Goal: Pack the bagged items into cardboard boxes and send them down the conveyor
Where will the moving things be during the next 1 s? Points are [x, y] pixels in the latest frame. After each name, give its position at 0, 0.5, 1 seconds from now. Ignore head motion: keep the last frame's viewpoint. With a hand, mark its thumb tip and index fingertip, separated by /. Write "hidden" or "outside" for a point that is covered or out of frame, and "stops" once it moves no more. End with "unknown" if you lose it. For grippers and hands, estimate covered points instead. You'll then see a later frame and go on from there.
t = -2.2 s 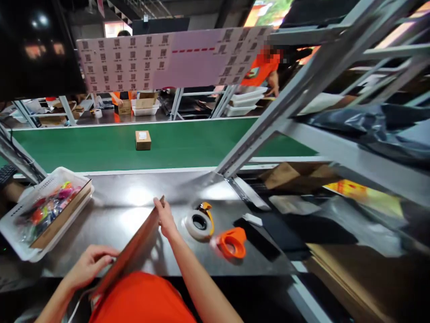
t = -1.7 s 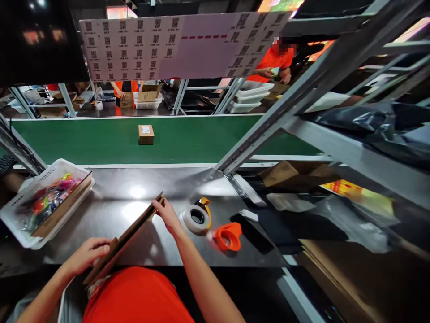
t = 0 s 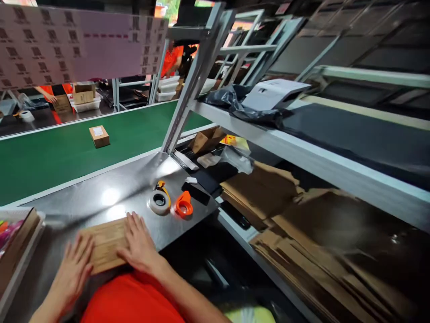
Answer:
yellow tape dispenser with clear tape: [160, 199] [151, 200] [140, 200]

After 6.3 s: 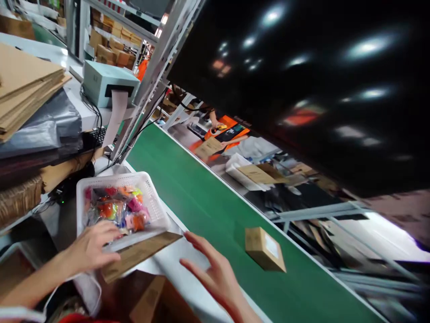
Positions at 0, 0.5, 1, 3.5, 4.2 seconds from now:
bunch of bagged neon, orange and pink items: [121, 208] [120, 208] [120, 206] hidden [163, 321]
left hand: [117, 256]/[121, 240] [108, 230]/[111, 200] [112, 206]/[121, 192] [96, 234]/[108, 203] [91, 233]/[109, 201]

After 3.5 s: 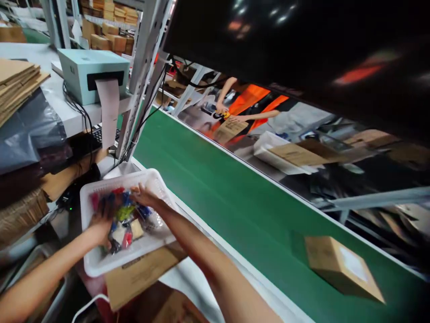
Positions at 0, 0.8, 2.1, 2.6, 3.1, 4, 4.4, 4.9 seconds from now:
brown cardboard box: [171, 309] [171, 309] [171, 309] [171, 309] [171, 309] outside outside outside
bunch of bagged blue and multicolored items: [126, 220] [118, 225] [220, 312] outside outside outside outside outside
small bunch of bagged blue, red and orange items: hidden hidden [107, 225] [107, 225] [107, 225] [117, 235] [113, 239] [95, 202]
small clear bagged item: hidden hidden hidden hidden hidden [135, 211] [129, 214] [121, 212]
left hand: [105, 242]/[115, 208] [100, 241]/[117, 205] outside/[203, 295] outside outside [106, 239]/[131, 232] [111, 234]/[118, 235] [103, 209]/[103, 200]

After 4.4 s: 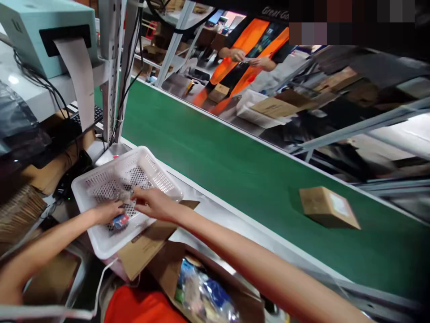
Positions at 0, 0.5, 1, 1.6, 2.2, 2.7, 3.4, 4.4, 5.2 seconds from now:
brown cardboard box: [205, 287] [205, 287] [205, 287] [205, 287] [189, 277] [196, 286] [187, 280] outside outside
yellow tape dispenser with clear tape: [268, 295] [268, 295] [268, 295] [268, 295] [268, 295] [268, 295] [268, 295] [282, 322] outside
small bunch of bagged blue, red and orange items: [119, 220] [92, 190] [118, 212] outside [188, 273] [214, 304] hidden hidden hidden
small clear bagged item: [129, 195] [122, 194] [220, 279] hidden hidden hidden hidden hidden hidden
left hand: [115, 216]/[122, 215] [102, 194]/[100, 187] [122, 217]/[121, 214] [203, 313]/[206, 267] [170, 256]/[170, 232] [195, 311]/[185, 275] [182, 283]/[187, 267] [221, 295]/[217, 287] [242, 305]/[237, 315]
right hand: [138, 215]/[132, 205] [130, 196]/[128, 199] outside/[243, 289] outside [170, 280]/[165, 248] outside/[235, 308] [198, 307]/[211, 271] outside outside

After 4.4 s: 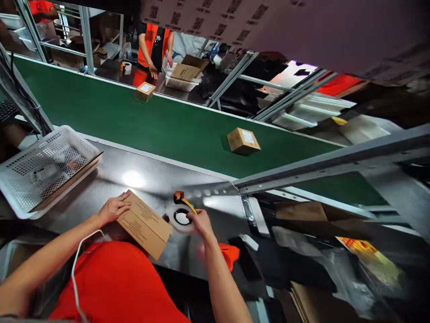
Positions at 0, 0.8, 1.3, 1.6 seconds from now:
brown cardboard box: [143, 225] [136, 225] [133, 225] [137, 224]
yellow tape dispenser with clear tape: [182, 214] [157, 231] [162, 235] [166, 236]
left hand: [128, 206]/[132, 205] [132, 202]/[134, 211] [140, 214]/[136, 222] [123, 199]/[123, 207]
right hand: [188, 211]/[192, 207] [165, 244]/[153, 228] [165, 248]/[153, 231] [167, 250]/[154, 229]

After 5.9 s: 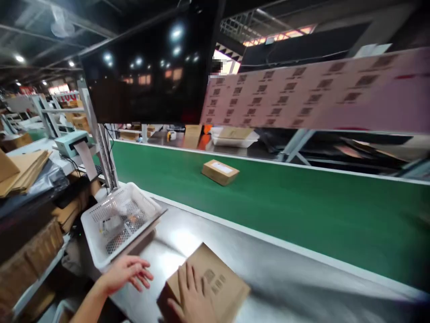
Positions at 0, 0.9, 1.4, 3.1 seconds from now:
brown cardboard box: [205, 289] [214, 280] [220, 274] [219, 296]
white barcode label: [111, 223] [133, 229] [147, 232] outside

